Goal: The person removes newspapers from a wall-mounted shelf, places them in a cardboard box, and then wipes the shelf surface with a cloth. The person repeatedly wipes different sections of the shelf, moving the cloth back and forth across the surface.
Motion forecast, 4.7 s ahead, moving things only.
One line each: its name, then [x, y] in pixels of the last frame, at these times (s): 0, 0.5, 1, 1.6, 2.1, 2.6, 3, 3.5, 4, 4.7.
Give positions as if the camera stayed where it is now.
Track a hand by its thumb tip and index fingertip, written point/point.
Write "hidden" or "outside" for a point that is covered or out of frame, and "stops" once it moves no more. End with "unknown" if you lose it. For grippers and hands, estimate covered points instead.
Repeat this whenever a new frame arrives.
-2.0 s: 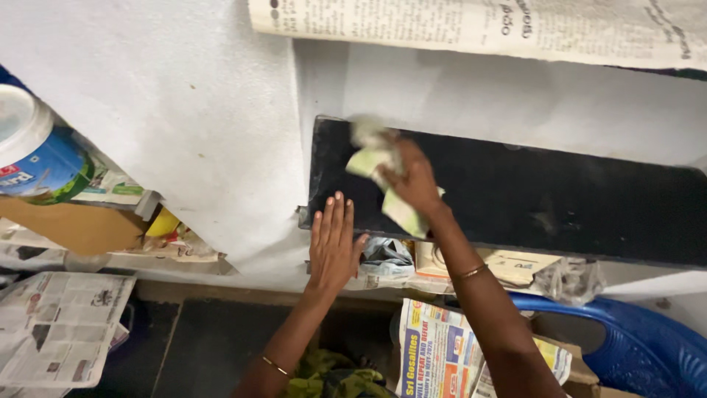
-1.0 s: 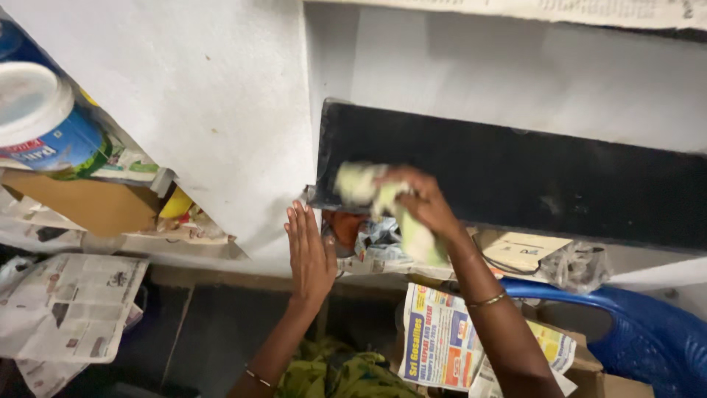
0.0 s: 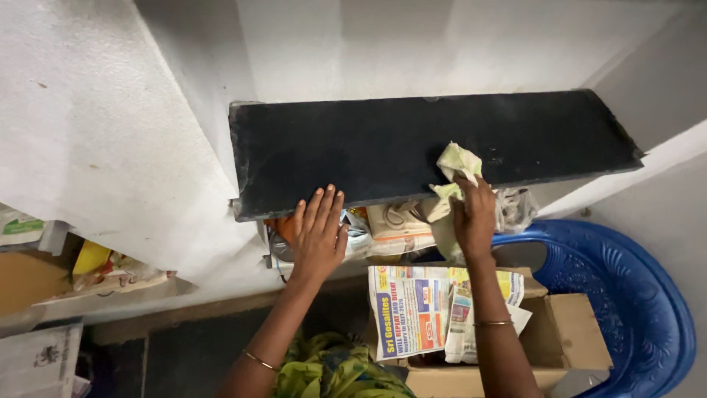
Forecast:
pale green and white cloth: [456, 175] [390, 179] [380, 183] [465, 169] [559, 148] [550, 138] [515, 119] [564, 103] [603, 128] [491, 151]
left hand: [345, 225]/[338, 193] [349, 230]/[339, 192] [349, 230]/[339, 193] [450, 216]/[444, 186] [491, 194]/[487, 165] [498, 184]/[489, 160] [503, 186]/[497, 145] [507, 185]/[499, 144] [504, 185]/[499, 143] [463, 198]/[461, 164]
right hand: [455, 200]/[458, 180] [394, 208]/[390, 183] [389, 212]/[380, 189] [476, 200]/[469, 176] [555, 173]/[550, 150] [554, 163]/[548, 141] [515, 146]/[510, 123] [563, 122]/[560, 101] [594, 146]/[601, 127] [485, 175]/[485, 155]

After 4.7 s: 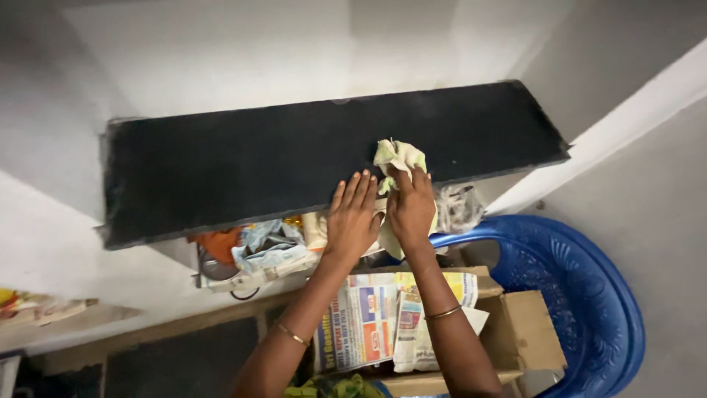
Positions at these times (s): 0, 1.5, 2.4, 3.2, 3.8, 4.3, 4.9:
pale green and white cloth: [398, 164] [223, 178] [184, 135] [192, 199] [164, 207] [281, 192] [421, 173]
left hand: [377, 214]/[372, 178] [179, 237]/[172, 217] [173, 240]/[173, 217] [148, 244]/[148, 238] [168, 253]/[168, 244] [269, 231]/[270, 224] [355, 211]/[332, 180]
right hand: [394, 189]/[391, 169] [215, 193]/[226, 162] [186, 156]/[164, 135] [206, 229]/[174, 217] [184, 245]/[155, 230] [292, 226]/[268, 213] [424, 196]/[407, 181]

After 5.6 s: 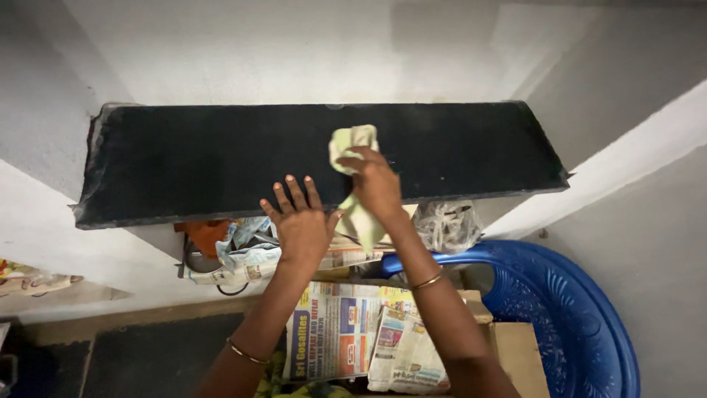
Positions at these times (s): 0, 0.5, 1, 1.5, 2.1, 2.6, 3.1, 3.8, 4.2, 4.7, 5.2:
pale green and white cloth: [351, 155] [437, 162] [352, 148] [468, 136] [496, 149] [371, 157] [372, 173] [322, 163] [246, 168] [246, 167] [189, 168]
left hand: [340, 212]/[305, 179] [342, 209]/[318, 173] [343, 211]/[323, 174] [345, 209]/[325, 172] [346, 211]/[326, 174] [346, 209]/[328, 173] [317, 216]/[295, 185] [258, 224]/[247, 193] [249, 233]/[239, 199] [169, 235]/[132, 196] [173, 235]/[130, 197]
right hand: [359, 179]/[340, 162] [435, 152]/[453, 131] [360, 177]/[347, 155] [468, 157]/[463, 133] [487, 165]/[484, 148] [371, 187]/[361, 165] [379, 201]/[367, 182] [323, 193]/[311, 173] [248, 204]/[235, 183] [254, 194]/[239, 177] [206, 205]/[179, 185]

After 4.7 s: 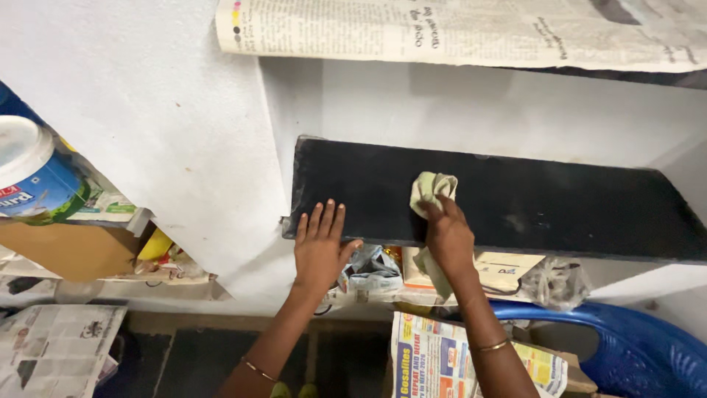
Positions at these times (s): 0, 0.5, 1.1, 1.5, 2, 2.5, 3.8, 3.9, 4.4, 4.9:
pale green and white cloth: [431, 196] [389, 191] [376, 169] [344, 174] [354, 166] [316, 157] [446, 206] [467, 207] [552, 212] [541, 209]
left hand: [359, 241]/[340, 206] [361, 242]/[337, 206] [362, 243]/[339, 206] [360, 244]/[338, 207] [360, 243]/[338, 206] [360, 241]/[337, 209] [426, 241]/[419, 224] [442, 241]/[435, 222] [502, 236]/[499, 210] [507, 238]/[505, 210]
right hand: [434, 218]/[422, 203] [396, 222]/[379, 202] [386, 190]/[369, 176] [359, 199]/[340, 185] [365, 189]/[347, 175] [334, 178]/[312, 168] [452, 231]/[441, 215] [473, 232]/[461, 215] [554, 234]/[544, 219] [542, 234]/[535, 221]

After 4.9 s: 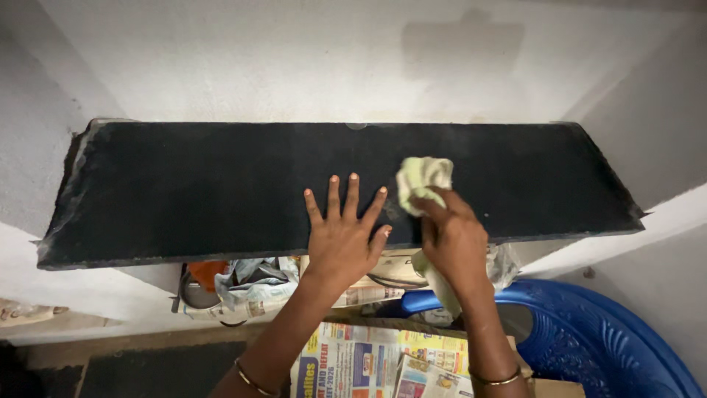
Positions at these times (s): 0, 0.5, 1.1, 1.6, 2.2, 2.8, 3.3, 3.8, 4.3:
pale green and white cloth: [423, 185] [454, 162] [530, 164] [553, 171] [609, 175] [575, 156] [556, 162] [511, 141] [422, 164]
left hand: [388, 229]/[383, 190] [385, 231]/[376, 190] [400, 240]/[401, 198] [527, 249]/[538, 201] [529, 251]/[550, 195] [529, 252]/[549, 197] [545, 246]/[533, 161] [533, 234]/[523, 165] [441, 252]/[412, 198]
right hand: [428, 219]/[416, 203] [453, 190]/[439, 168] [529, 183]/[520, 162] [565, 199]/[552, 176] [613, 198]/[606, 172] [582, 178]/[577, 157] [560, 174]/[557, 153] [510, 163]/[504, 149] [428, 187]/[417, 170]

